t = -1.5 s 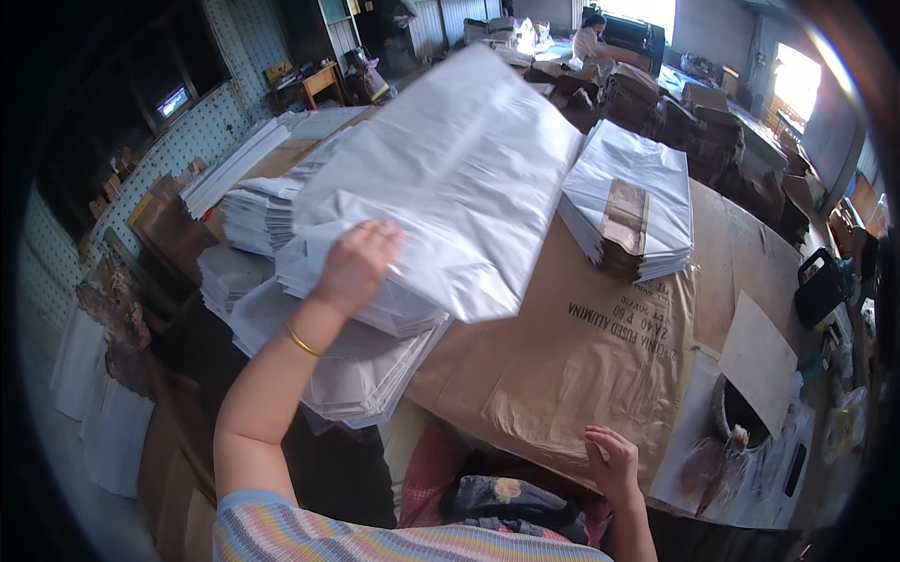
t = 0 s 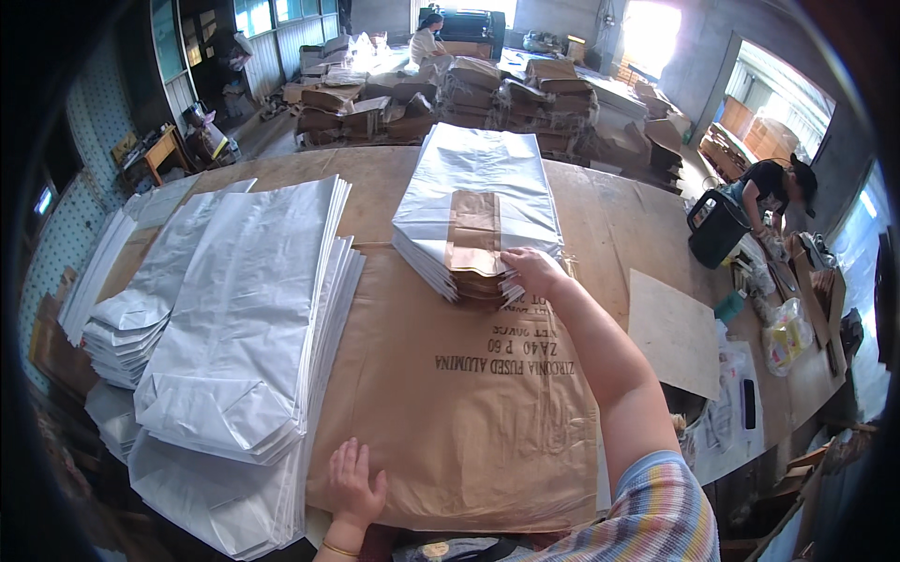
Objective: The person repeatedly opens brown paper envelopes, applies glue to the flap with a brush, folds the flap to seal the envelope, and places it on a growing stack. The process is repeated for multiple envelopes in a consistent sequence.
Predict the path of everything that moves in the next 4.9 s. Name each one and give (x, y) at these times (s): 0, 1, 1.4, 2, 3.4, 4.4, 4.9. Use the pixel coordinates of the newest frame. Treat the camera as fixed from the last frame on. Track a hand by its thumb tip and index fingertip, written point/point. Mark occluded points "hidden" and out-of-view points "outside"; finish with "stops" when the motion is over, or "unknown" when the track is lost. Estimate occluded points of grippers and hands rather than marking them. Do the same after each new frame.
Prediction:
white paper sack with brown lining: (478, 194) (482, 186) (486, 334) (491, 384) (493, 389) (508, 402) (485, 393)
left hand: (383, 476)/(364, 448) (384, 471)/(364, 444) (381, 471)/(355, 442) (390, 459)/(385, 437) (417, 441)/(422, 407) (417, 413)/(435, 406) (446, 410)/(449, 404)
right hand: (512, 277)/(502, 258) (514, 263)/(506, 255) (518, 482)/(512, 462) (560, 449)/(570, 425) (541, 425)/(538, 413) (485, 449)/(484, 440) (481, 452)/(483, 446)

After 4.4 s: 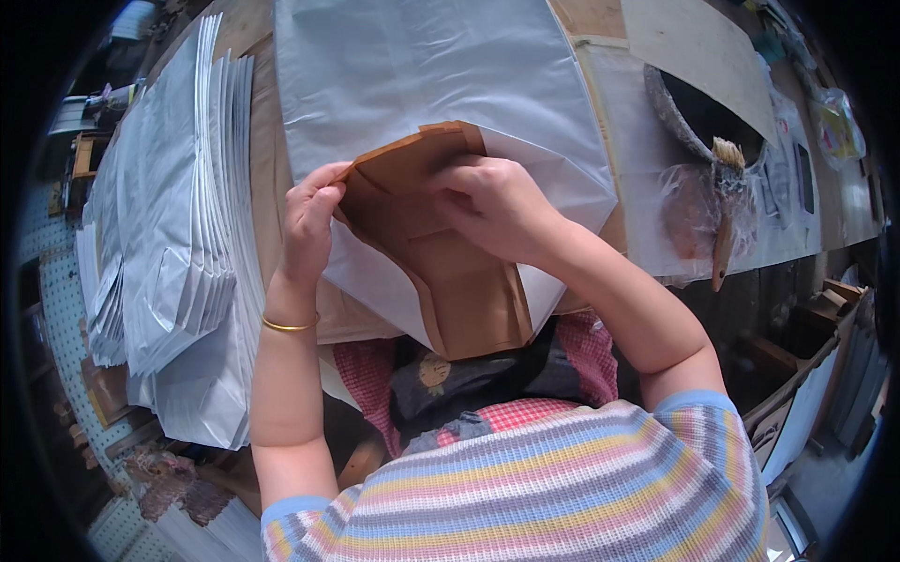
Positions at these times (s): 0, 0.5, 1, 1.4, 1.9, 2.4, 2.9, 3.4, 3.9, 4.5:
white paper sack with brown lining: (443, 119) (416, 114) (414, 119) (414, 116) (411, 105) (412, 110) (415, 116) (411, 116) (412, 110) (420, 107)
left hand: (331, 183)/(361, 165) (378, 164)/(385, 155) (383, 173)/(382, 164) (386, 182)/(392, 162) (434, 166)/(436, 156) (442, 146)/(445, 136) (428, 145)/(431, 141) (441, 276)/(439, 260) (379, 260)/(382, 208) (401, 240)/(393, 236)
right hand: (440, 202)/(435, 188) (428, 206)/(423, 196) (483, 163)/(479, 130) (524, 126)/(515, 113) (524, 136)/(504, 125) (475, 199)/(474, 194) (513, 275)/(510, 250) (494, 259)/(492, 236) (564, 215)/(544, 179) (544, 210)/(550, 204)

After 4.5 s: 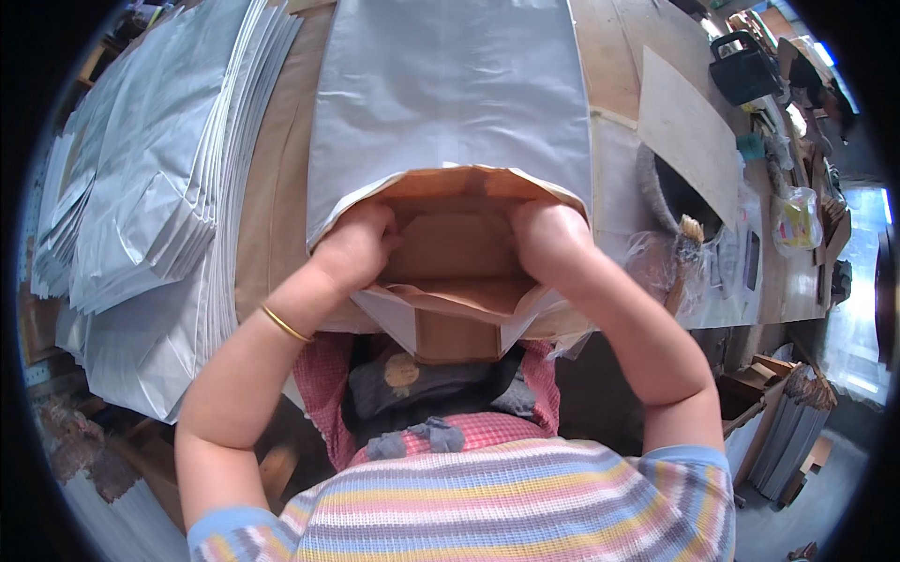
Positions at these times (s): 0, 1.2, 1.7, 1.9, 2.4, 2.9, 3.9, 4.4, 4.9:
white paper sack with brown lining: (450, 126) (501, 109) (445, 124) (436, 122) (440, 123) (443, 121) (452, 127) (471, 116) (467, 116)
wooden-handled glue brush: (683, 263) (710, 228) (519, 269) (468, 245) (519, 244) (563, 257) (505, 162) stops
left hand: (393, 242)/(386, 237) (375, 291)/(373, 271) (381, 296)/(367, 283) (390, 295)/(376, 285) (395, 235)/(388, 233) (395, 223)/(396, 223) (405, 221)/(368, 173) (380, 227)/(360, 164) (387, 299)/(387, 293)
right hand: (525, 246)/(530, 242) (715, 225)/(710, 220) (530, 284)/(516, 257) (474, 257)/(452, 235) (494, 235)/(493, 241) (551, 244)/(555, 249) (550, 175)/(519, 156) (545, 175)/(514, 155) (540, 170)/(508, 154)

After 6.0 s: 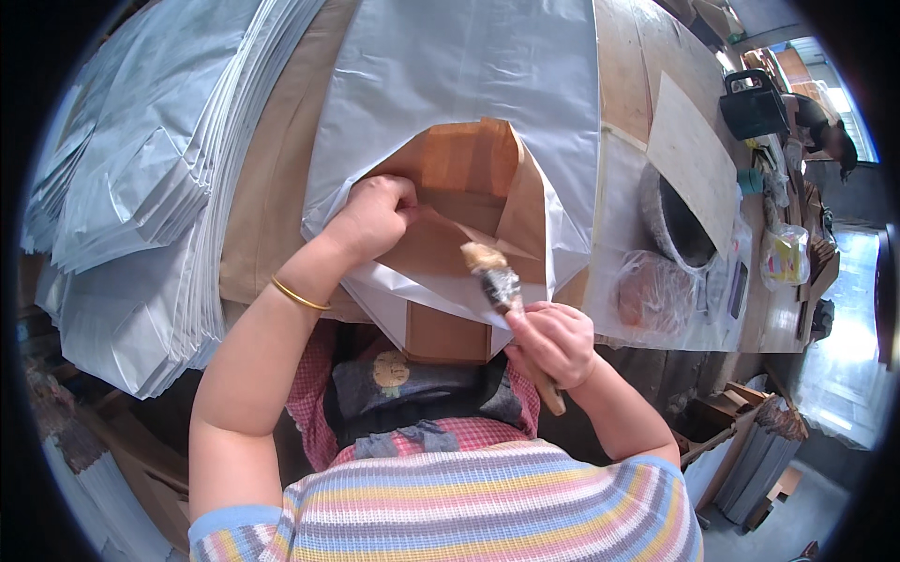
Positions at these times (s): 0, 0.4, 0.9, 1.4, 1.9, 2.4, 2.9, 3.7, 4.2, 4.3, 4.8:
wooden-handled glue brush: (510, 312) (520, 247) (547, 256) (525, 158) (519, 169) (555, 319) (493, 360) (523, 383) (573, 286) (591, 213) (508, 142)
left hand: (414, 214)/(408, 211) (408, 211)/(394, 201) (414, 203)/(397, 192) (435, 220)/(433, 214) (400, 244)/(385, 186) (403, 234)/(401, 176) (404, 222)/(403, 176) (400, 207)/(408, 180) (397, 212)/(408, 185) (395, 214)/(408, 186) (395, 220)/(392, 191)
right hand: (511, 330)/(507, 310) (508, 242)/(508, 237) (533, 244)/(535, 246) (575, 183)/(553, 158) (559, 182)/(531, 164) (542, 325)/(536, 306) (490, 366)/(483, 355) (510, 377)/(508, 364) (557, 287)/(553, 277) (571, 215)/(568, 209) (490, 152)/(490, 139)

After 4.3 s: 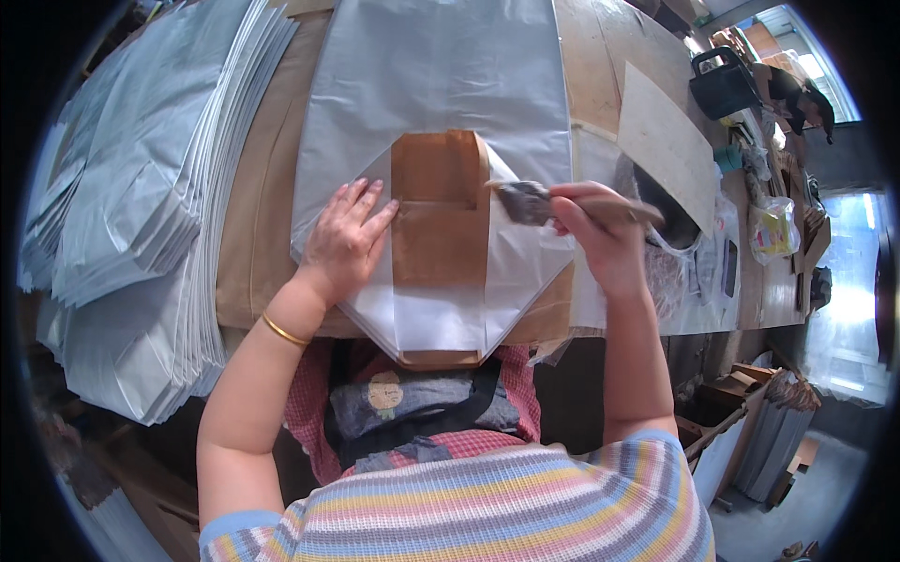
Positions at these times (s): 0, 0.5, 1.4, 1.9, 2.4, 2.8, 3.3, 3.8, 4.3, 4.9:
wooden-handled glue brush: (565, 207) (481, 151) (521, 207) (657, 263) stops
left hand: (381, 230)/(391, 202) (381, 235)/(376, 208) (376, 233)/(360, 225) (355, 208)/(352, 175) (353, 223)/(354, 214) (367, 282)/(383, 260) (376, 292)/(400, 267) (361, 332)/(376, 299) (371, 262)/(359, 258) (394, 226)/(363, 225)
right hand: (547, 211)/(544, 206) (464, 161)/(463, 148) (524, 213)/(517, 191) (585, 284)/(588, 251) (526, 237)/(514, 221) (516, 288)/(487, 253) (518, 291)/(487, 259) (513, 326)/(513, 296) (505, 261)/(514, 258) (491, 232)/(515, 230)

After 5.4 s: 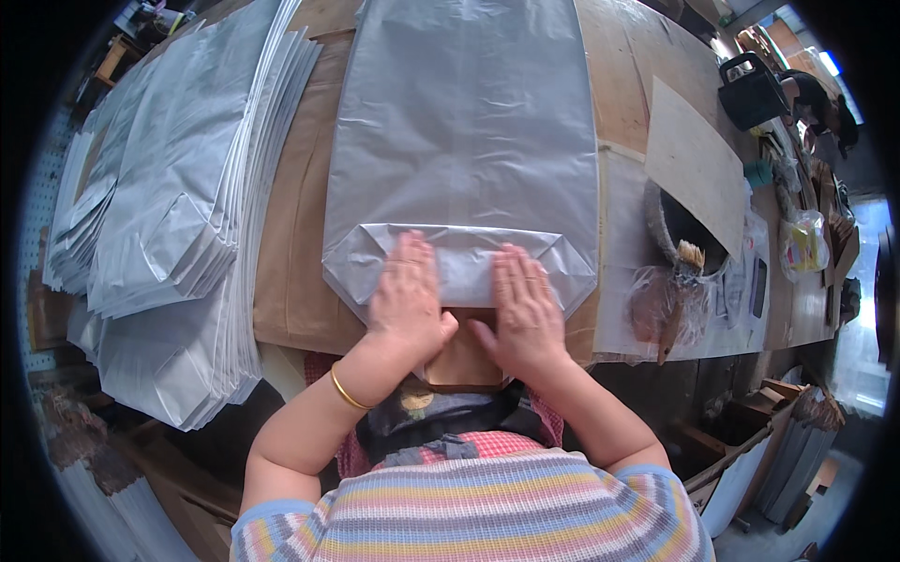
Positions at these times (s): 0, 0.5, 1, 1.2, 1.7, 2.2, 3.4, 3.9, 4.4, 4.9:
white paper sack with brown lining: (464, 140) (457, 126) (387, 105) (290, 114) (108, 135) (145, 164) (203, 151) stops
white paper sack with brown lining: (464, 351) (464, 351) (503, 192) (501, 156) (420, 133) (427, 147) (472, 165) (471, 175) stops
left hand: (444, 312)/(431, 240) (470, 293)/(476, 245) (350, 229)/(343, 210) (283, 208)/(274, 183) (74, 230)/(78, 184) (138, 271)/(146, 221) (359, 244)/(365, 240) (381, 286)/(399, 246) (405, 311)/(403, 242) (417, 298)/(437, 267)
right hand: (471, 322)/(489, 255) (565, 281)/(580, 243) (503, 283)/(498, 266) (502, 295)/(495, 284) (495, 290)/(489, 283) (510, 291)/(509, 267) (561, 255)/(558, 249) (509, 315)/(493, 262) (504, 319)/(517, 257) (458, 323)/(453, 258)

